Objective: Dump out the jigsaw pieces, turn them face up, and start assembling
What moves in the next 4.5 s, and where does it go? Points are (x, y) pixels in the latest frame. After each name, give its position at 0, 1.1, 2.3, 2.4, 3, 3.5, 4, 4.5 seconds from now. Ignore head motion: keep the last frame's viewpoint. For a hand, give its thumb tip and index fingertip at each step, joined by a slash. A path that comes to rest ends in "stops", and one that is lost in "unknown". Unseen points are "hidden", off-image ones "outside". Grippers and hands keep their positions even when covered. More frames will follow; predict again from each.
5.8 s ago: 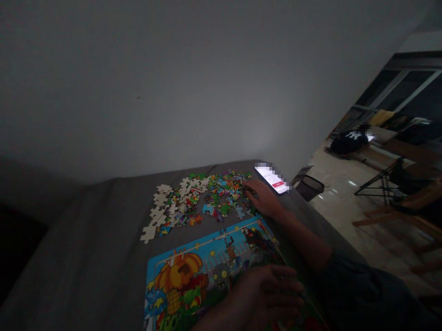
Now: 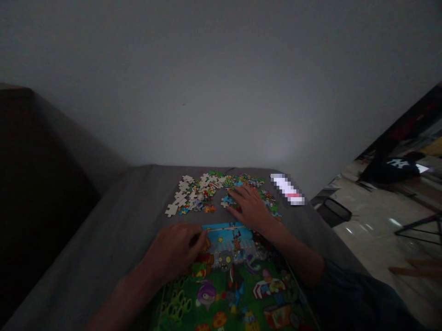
left hand: (206, 231)/(195, 248) (208, 237)/(198, 253) (209, 240)/(201, 255) (209, 241)/(202, 255) stops
right hand: (227, 207)/(227, 194) (224, 185)/(224, 178) (234, 178)/(231, 179) (232, 181)/(231, 180) (223, 184)/(227, 185) (218, 187)/(217, 184) (216, 188)/(216, 184) (220, 185)/(222, 181)

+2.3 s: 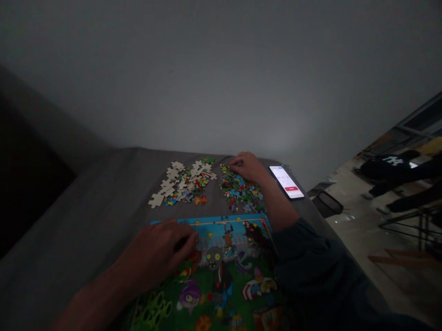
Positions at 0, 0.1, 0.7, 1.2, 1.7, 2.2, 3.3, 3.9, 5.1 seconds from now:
right hand: (229, 168)/(226, 168) (227, 170)/(226, 170) (217, 174)/(221, 175) (211, 177)/(210, 173) (209, 177)/(210, 173) (214, 175)/(216, 171) (203, 181)/(204, 177) (204, 178)/(201, 172) (199, 176)/(193, 168)

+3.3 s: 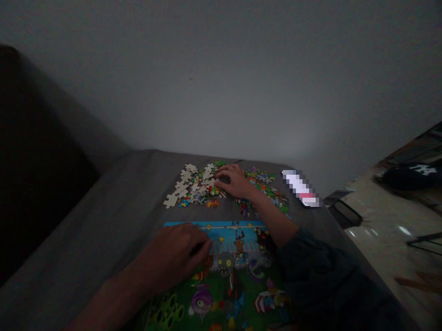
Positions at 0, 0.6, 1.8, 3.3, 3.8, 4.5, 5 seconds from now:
right hand: (215, 184)/(215, 180) (216, 181)/(213, 174) (211, 178)/(205, 170) (223, 168)/(224, 169) (219, 175)/(219, 174) (222, 173)/(224, 172) (214, 179)/(212, 175)

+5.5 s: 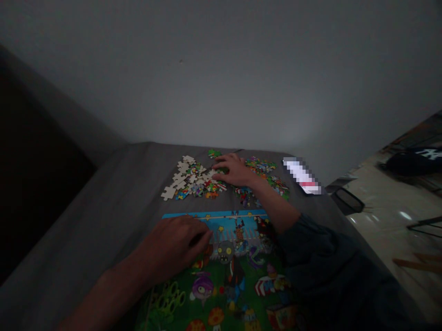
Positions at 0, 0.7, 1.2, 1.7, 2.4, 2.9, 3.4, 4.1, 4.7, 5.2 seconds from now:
sky-blue jigsaw piece: hidden hidden hidden hidden hidden (212, 183) (217, 182) (215, 183) (211, 171) (210, 177)
right hand: (213, 177)/(212, 171) (219, 159)/(228, 167) (215, 161)/(217, 165) (223, 171)/(230, 168) (209, 179)/(203, 173) (217, 195)/(206, 180) (222, 185)/(217, 179) (220, 187)/(222, 183) (215, 173)/(212, 176) (214, 175)/(211, 172)

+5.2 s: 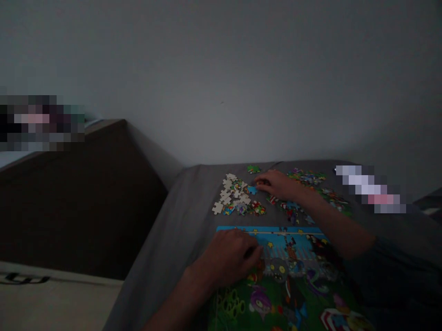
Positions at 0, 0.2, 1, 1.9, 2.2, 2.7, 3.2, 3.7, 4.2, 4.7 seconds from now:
cream-backed jigsaw piece: hidden hidden hidden hidden hidden hidden (246, 199) (248, 191) (254, 183) hidden
right hand: (256, 187)/(252, 185) (260, 184)/(255, 179) (256, 210)/(252, 204) (256, 193)/(257, 192) (265, 206)/(265, 205) (247, 189)/(244, 188) (244, 200)/(245, 196) (249, 195)/(248, 194) (253, 185)/(253, 185) (241, 210)/(233, 204)

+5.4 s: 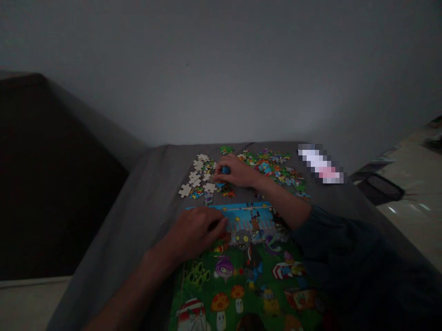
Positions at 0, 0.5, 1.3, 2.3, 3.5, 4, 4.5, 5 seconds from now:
left hand: (227, 220)/(219, 232) (189, 196)/(191, 186) (188, 187)/(188, 184) (180, 177)/(177, 174) (176, 175)/(177, 169) (195, 164)/(193, 158) (196, 166)/(192, 161) (186, 164)/(193, 163)
right hand: (214, 179)/(217, 177) (210, 189)/(210, 185) (213, 180)/(213, 180) (209, 181)/(203, 179) (213, 179)/(206, 181) (212, 179)/(207, 182) (223, 164)/(221, 165) (217, 171)/(209, 165)

